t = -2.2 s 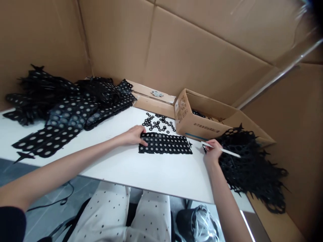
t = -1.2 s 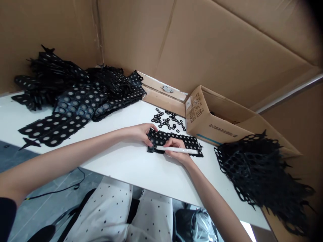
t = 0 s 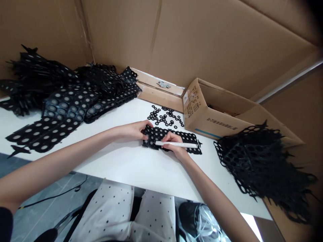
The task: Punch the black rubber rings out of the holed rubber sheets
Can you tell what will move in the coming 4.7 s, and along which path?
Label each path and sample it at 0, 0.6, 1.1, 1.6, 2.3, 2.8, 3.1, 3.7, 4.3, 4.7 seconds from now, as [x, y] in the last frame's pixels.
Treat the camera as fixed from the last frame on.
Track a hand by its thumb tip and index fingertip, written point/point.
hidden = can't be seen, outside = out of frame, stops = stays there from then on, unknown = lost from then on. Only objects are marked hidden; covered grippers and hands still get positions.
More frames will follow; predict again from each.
white pen-shaped tool: [177, 144] [179, 145] [174, 147] [182, 143] [182, 143] [179, 145] [176, 147] [183, 142] stops
left hand: [150, 139]/[154, 129] [152, 143]/[154, 130] [152, 139]/[152, 127] [150, 141]/[157, 130] [157, 141]/[156, 129] [155, 137]/[152, 126] [156, 137]/[152, 126] [152, 135]/[150, 126] stops
right hand: [164, 144]/[166, 142] [165, 146]/[167, 144] [160, 147]/[161, 145] [169, 145]/[170, 143] [169, 144]/[170, 143] [164, 144]/[166, 143] [162, 145]/[164, 144] [167, 143]/[170, 143] stops

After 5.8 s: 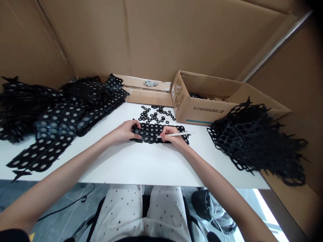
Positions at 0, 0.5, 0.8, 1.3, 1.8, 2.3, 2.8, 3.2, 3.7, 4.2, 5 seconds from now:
white pen-shaped tool: [176, 134] [174, 139] [174, 140] [175, 137] [175, 136] [176, 136] [172, 138] [182, 133] [179, 136] [177, 137] [186, 137]
left hand: [142, 138]/[140, 129] [144, 142]/[151, 140] [143, 143]/[151, 140] [146, 140]/[154, 139] [150, 140]/[153, 139] [150, 140]/[152, 139] [150, 140]/[152, 139] [149, 139]/[150, 139] [155, 141]/[157, 140] [156, 140]/[158, 140] [161, 141]/[163, 140]
right hand: [162, 137]/[163, 138] [162, 142]/[162, 142] [161, 143]/[161, 142] [159, 141]/[161, 142] [159, 139]/[163, 141] [161, 138]/[164, 140] [157, 140]/[160, 142] [168, 134]/[171, 136] [166, 140]/[167, 140] [163, 140]/[165, 142] [171, 140]/[174, 141]

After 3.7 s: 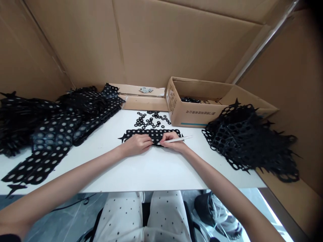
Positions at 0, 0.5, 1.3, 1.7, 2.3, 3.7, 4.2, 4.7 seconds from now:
white pen-shaped tool: [174, 140] [172, 140] [180, 140] [179, 140] [184, 137] [188, 136] [190, 137] [187, 140]
left hand: [151, 146]/[153, 144] [152, 145]/[154, 144] [157, 146]/[159, 145] [156, 146]/[159, 145] [156, 145]/[159, 144] [161, 144]/[163, 144] [167, 146]/[168, 146] [168, 145]/[169, 145]
right hand: [161, 144]/[163, 144] [158, 144]/[161, 146] [166, 144]/[169, 145] [165, 144]/[168, 145] [169, 140]/[172, 141] [172, 139]/[176, 141] [175, 142]/[179, 143] [173, 144]/[175, 145]

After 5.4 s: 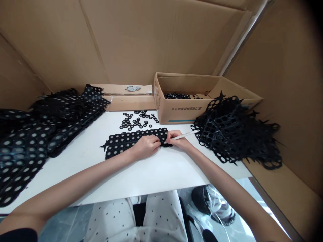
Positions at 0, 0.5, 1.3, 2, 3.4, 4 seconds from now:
white pen-shaped tool: [182, 136] [179, 137] [185, 136] [183, 137] [188, 132] [186, 133]
left hand: [159, 146]/[160, 146] [159, 144]/[160, 144] [163, 145]/[164, 145] [164, 144]/[164, 145] [169, 144]/[168, 146] [169, 143]/[168, 146]
right hand: [166, 141]/[170, 142] [165, 142]/[168, 143] [172, 141]/[175, 142] [169, 143]/[172, 142] [174, 137]/[181, 141] [172, 139]/[179, 142]

